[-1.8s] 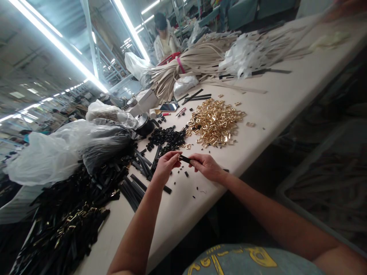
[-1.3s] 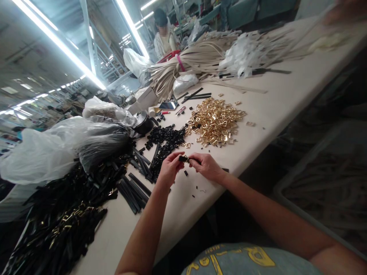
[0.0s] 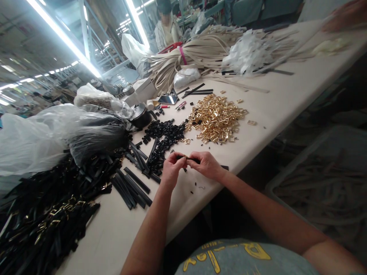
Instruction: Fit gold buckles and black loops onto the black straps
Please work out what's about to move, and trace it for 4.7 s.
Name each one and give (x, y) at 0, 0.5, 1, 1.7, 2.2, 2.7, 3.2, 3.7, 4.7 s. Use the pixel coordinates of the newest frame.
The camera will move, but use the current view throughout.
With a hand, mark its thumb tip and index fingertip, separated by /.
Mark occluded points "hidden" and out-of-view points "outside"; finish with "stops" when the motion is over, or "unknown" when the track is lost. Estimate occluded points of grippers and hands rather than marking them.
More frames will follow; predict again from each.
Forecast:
black strap: (187, 158) (186, 158) (183, 156) (189, 158) (190, 161) (182, 149) (182, 130) (184, 140) (175, 147)
gold buckle: (187, 158) (183, 157) (186, 157) (187, 158) (188, 164) (181, 154) (190, 148) (191, 150) (184, 158)
left hand: (186, 158)/(184, 158) (182, 157)/(179, 156) (185, 157)/(183, 157) (185, 159)/(184, 155) (189, 165)/(187, 164) (182, 157)/(181, 155) (177, 153)/(178, 153) (172, 152)/(175, 152) (177, 155)/(175, 153)
right hand: (187, 162)/(188, 166) (193, 161)/(193, 166) (189, 160)/(188, 162) (188, 159)/(195, 165) (185, 150)/(194, 155) (181, 160)/(180, 158) (189, 147)/(188, 151) (189, 150)/(190, 154) (183, 159)/(183, 163)

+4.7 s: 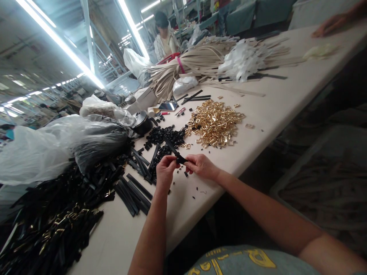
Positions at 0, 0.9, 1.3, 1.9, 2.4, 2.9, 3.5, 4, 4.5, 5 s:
black strap: (175, 153) (176, 150) (178, 151) (173, 154) (175, 155) (175, 155) (175, 155) (152, 160) hidden hidden
gold buckle: (185, 163) hidden hidden (188, 168) hidden hidden hidden (169, 166) hidden hidden
small black loop: (177, 160) (184, 160) (183, 158) (181, 161) (182, 163) (183, 163) (183, 164) (164, 164) hidden hidden
left hand: (177, 160)/(175, 159) (184, 163)/(182, 160) (184, 164)/(183, 160) (181, 164)/(180, 158) (178, 161)/(178, 158) (181, 161)/(181, 164) (183, 164)/(182, 163) (157, 159)/(157, 166) (17, 244)/(27, 253) (130, 181)/(126, 178)

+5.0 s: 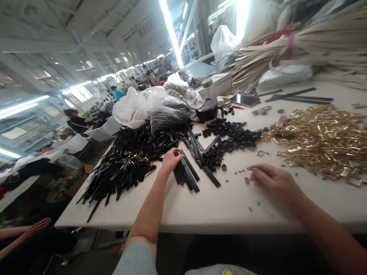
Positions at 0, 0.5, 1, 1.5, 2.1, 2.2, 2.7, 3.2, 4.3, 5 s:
black strap: (190, 165) (200, 162) (212, 162) (268, 172) (258, 165) (259, 167) (263, 172) (271, 173) (299, 176) (289, 177)
left hand: (183, 156)/(180, 152) (183, 155)/(181, 150) (178, 149)/(173, 148) (219, 158)/(211, 157) (230, 160)/(224, 162) (234, 163)/(228, 165) (237, 168)/(234, 173) (237, 168)/(233, 172) (243, 170)/(239, 173) (243, 174)/(236, 170)
right hand: (251, 168)/(248, 170) (252, 169)/(248, 171) (256, 169)/(252, 167) (241, 179)/(241, 172) (246, 174)/(248, 178) (248, 174)/(251, 181) (257, 172)/(248, 176) (250, 180)/(252, 176) (253, 175)/(256, 180) (249, 178)/(250, 177)

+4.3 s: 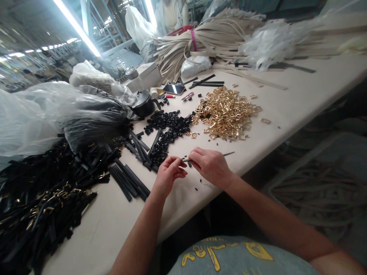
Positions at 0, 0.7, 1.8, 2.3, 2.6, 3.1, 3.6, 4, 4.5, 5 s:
black strap: (206, 157) (200, 161) (203, 160) (206, 163) (209, 161) (211, 160) (212, 160) (212, 162) (210, 162) (208, 162)
small black loop: hidden hidden hidden hidden hidden hidden (166, 143) (184, 157) (183, 155) (181, 158)
right hand: (190, 159)/(193, 163) (188, 163)/(188, 162) (188, 161)/(185, 159) (188, 162)/(189, 163) (189, 160)/(190, 162) (190, 157)/(189, 158) (190, 156)/(189, 157) (191, 157)/(189, 157) (191, 156)/(189, 156) (189, 159)/(188, 160)

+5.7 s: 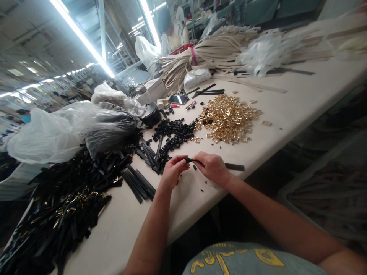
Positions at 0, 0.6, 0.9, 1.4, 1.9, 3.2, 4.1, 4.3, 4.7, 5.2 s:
black strap: (213, 163) (217, 165) (216, 165) (213, 165) (211, 166) (232, 158) (236, 157) stops
small black loop: (188, 160) (197, 163) (196, 164) (191, 162) (191, 164) (208, 154) (211, 152) (211, 151) (213, 147) (217, 150)
gold buckle: (197, 140) (197, 140) (197, 140) (197, 140) (197, 140) (197, 140) (198, 140) (199, 140) (206, 143) (215, 148)
left hand: (187, 160)/(186, 158) (196, 165)/(193, 161) (197, 166)/(192, 164) (190, 162)/(190, 167) (188, 161)/(187, 165) (209, 153)/(202, 157) (196, 143)/(196, 142) (197, 142)/(196, 142) (205, 143)/(201, 143) (215, 152)/(211, 152)
right hand: (193, 161)/(194, 163) (197, 157)/(192, 149) (196, 157)/(192, 151) (189, 166)/(196, 168) (191, 165)/(199, 171) (209, 158)/(208, 153) (213, 154)/(212, 153) (213, 154)/(212, 153) (217, 150)/(214, 149) (214, 152)/(213, 151)

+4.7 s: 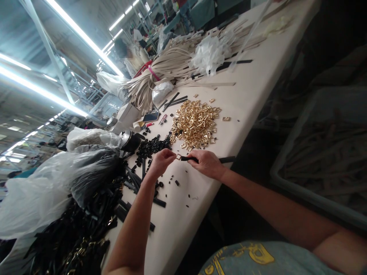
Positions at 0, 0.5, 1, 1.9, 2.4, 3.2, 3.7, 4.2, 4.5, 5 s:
black strap: (208, 160) (208, 161) (187, 177) (176, 185) (177, 190) (174, 187) (171, 187) (173, 188) (170, 181) (174, 189)
small black loop: (185, 158) (189, 160) (186, 177) (181, 185) (177, 190) hidden hidden hidden hidden hidden
gold buckle: (178, 157) (185, 161) (177, 181) (172, 187) (172, 189) (176, 189) (173, 188) (177, 189) (172, 181) (170, 184)
left hand: (177, 157)/(175, 157) (186, 164)/(183, 165) (177, 183)/(176, 183) (174, 189)/(171, 189) (173, 191)/(171, 191) (176, 189)/(171, 184) (170, 189)/(170, 186) (176, 190)/(172, 188) (172, 181)/(169, 181) (170, 187)/(170, 178)
right hand: (190, 160)/(187, 160) (187, 163)/(187, 162) (189, 175)/(187, 177) (176, 190)/(175, 189) (183, 193)/(183, 192) (178, 189)/(178, 189) (175, 191)/(178, 191) (179, 192)/(180, 192) (174, 183)/(177, 184) (173, 185)/(175, 186)

